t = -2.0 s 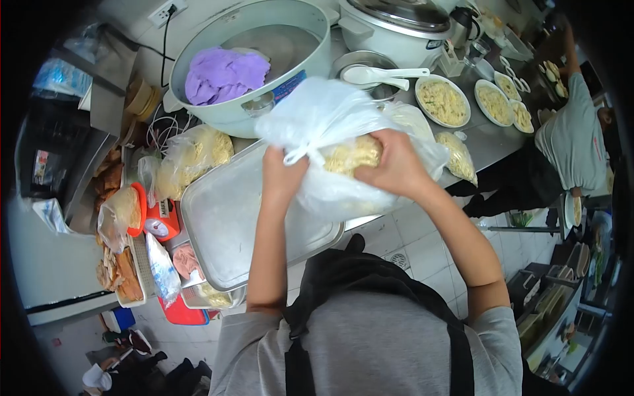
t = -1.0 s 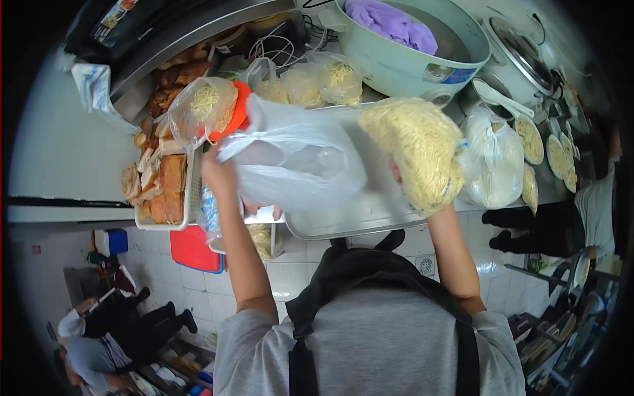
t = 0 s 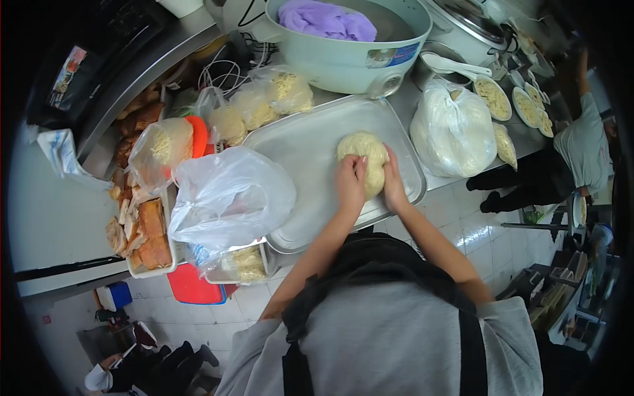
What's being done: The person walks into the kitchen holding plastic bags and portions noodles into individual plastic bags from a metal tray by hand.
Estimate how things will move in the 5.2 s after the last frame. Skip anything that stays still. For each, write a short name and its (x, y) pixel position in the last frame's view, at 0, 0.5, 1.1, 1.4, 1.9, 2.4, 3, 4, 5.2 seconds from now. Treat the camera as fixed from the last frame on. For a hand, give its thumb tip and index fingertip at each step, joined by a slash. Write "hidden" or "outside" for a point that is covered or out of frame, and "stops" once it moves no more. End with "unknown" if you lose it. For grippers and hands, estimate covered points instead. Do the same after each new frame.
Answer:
white plastic carrier bag: (234, 200) (234, 200) (234, 200) (234, 200) (234, 200) (234, 200) (234, 200) (225, 203) (183, 361)
clear plastic noodle bag: (363, 161) (363, 171) (346, 154) (346, 151) (333, 157) (331, 166) (328, 157) (244, 200) hidden
batch of yellow noodles: (363, 161) (359, 175) (344, 159) (346, 153) (336, 161) (337, 175) (338, 181) (353, 163) (353, 163)
left hand: (359, 157)/(356, 159) (351, 153)/(359, 165) (356, 146)/(348, 117) (321, 157)/(323, 136) (304, 172)/(308, 169) (329, 159)/(300, 144) (350, 172)/(316, 143) (234, 248)/(213, 247) (188, 376)/(187, 368)
right hand: (384, 158)/(381, 143) (366, 166)/(363, 148) (356, 136)/(351, 132) (380, 137)/(373, 131) (368, 160)/(364, 153) (307, 127)/(309, 136) (327, 122)/(325, 129) (248, 195)/(238, 182) (183, 349)/(160, 341)

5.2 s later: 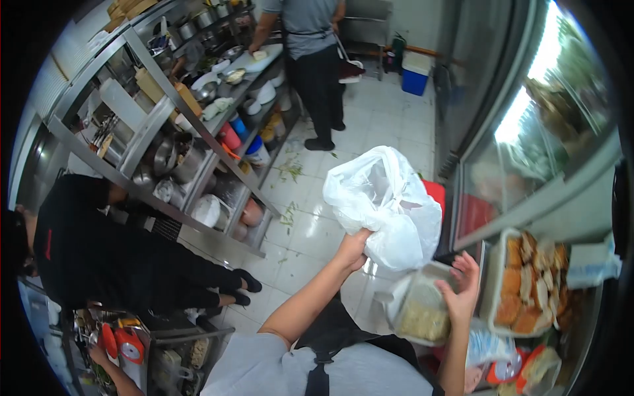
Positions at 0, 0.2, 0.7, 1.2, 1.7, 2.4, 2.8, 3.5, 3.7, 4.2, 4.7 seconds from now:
white plastic carrier bag: (384, 206) (387, 194) (382, 126) (371, 77) (361, 41) (329, 13) (287, 20) hidden hidden hidden hidden
left hand: (379, 229)/(384, 223) (368, 199)/(377, 201) (374, 111)/(378, 111) (369, 58)/(369, 57) (356, 33)/(356, 31) (335, 15)/(324, 13) (345, 38)/(335, 34) (383, 81)/(377, 82) (386, 99)/(380, 101) (384, 152)/(380, 159) (407, 274)/(404, 286)
right hand: (431, 289)/(457, 258) (383, 219)/(391, 198) (378, 119)/(378, 118) (369, 63)/(368, 65) (358, 34)/(354, 37) (335, 15)/(331, 8) (297, 33)/(292, 26) (344, 90)/(340, 94) (346, 102)/(344, 108) (317, 174)/(315, 184) (316, 286)/(318, 298)

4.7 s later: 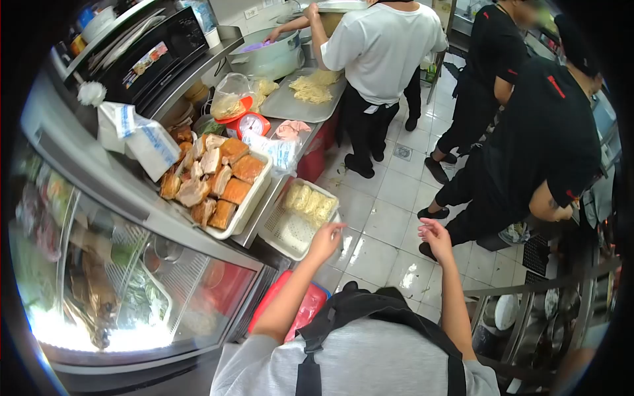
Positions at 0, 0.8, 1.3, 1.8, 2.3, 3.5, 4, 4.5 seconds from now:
batch of yellow noodles: (313, 89) (313, 89) (305, 80) (294, 61) (294, 74) (308, 82) (300, 64) (292, 55)
left hand: (338, 236)/(344, 225) (325, 120)/(326, 118) (307, 110)/(297, 100) (281, 68)/(274, 63) (278, 85)/(275, 78) (312, 94)/(310, 86) (295, 74)/(291, 64) (287, 83)/(284, 85)
right hand: (423, 230)/(420, 221) (361, 109)/(354, 105) (308, 98)/(304, 94) (291, 68)/(286, 60) (299, 83)/(299, 79) (322, 103)/(320, 92) (306, 82)/(306, 76) (287, 66)/(286, 57)

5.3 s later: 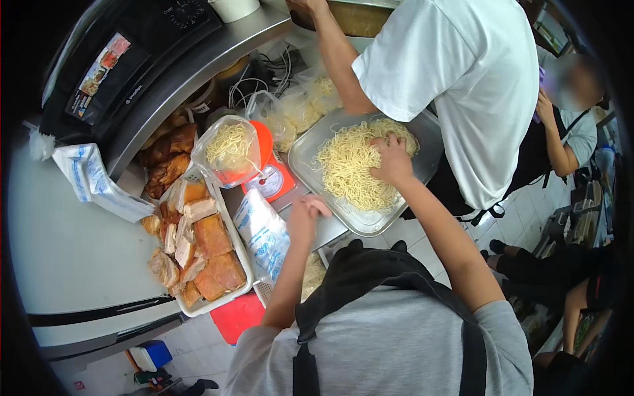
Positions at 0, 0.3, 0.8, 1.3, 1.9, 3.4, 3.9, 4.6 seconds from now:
rectangular metal tray: (364, 166) (364, 166) (364, 166) (364, 166) (364, 166) (364, 166) (364, 166) (378, 161)
pink cloth: (311, 207) (289, 206) (310, 201) (308, 198) (330, 174) (283, 204) (285, 202) (290, 206)
left hand: (312, 207)/(307, 201) (277, 186)/(281, 182) (311, 180)/(314, 173) (277, 188)/(306, 177) (342, 212)/(350, 206) (311, 207)/(302, 192) (316, 206)/(307, 195) (319, 199)/(301, 183)
right hand: (373, 173)/(373, 144) (376, 178)/(376, 150) (401, 207)/(402, 205) (388, 197)/(387, 186) (320, 187)/(305, 166) (372, 164)/(365, 155) (406, 166)/(409, 151) (445, 174)/(453, 150)

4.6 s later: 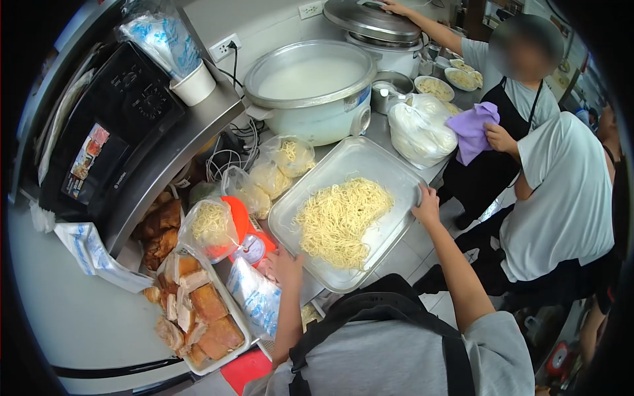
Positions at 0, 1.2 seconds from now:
rectangular metal tray: (348, 214) (365, 185)
left hand: (300, 258)/(282, 246) (321, 99)/(287, 109)
right hand: (416, 209)/(420, 184) (373, 78)/(364, 80)

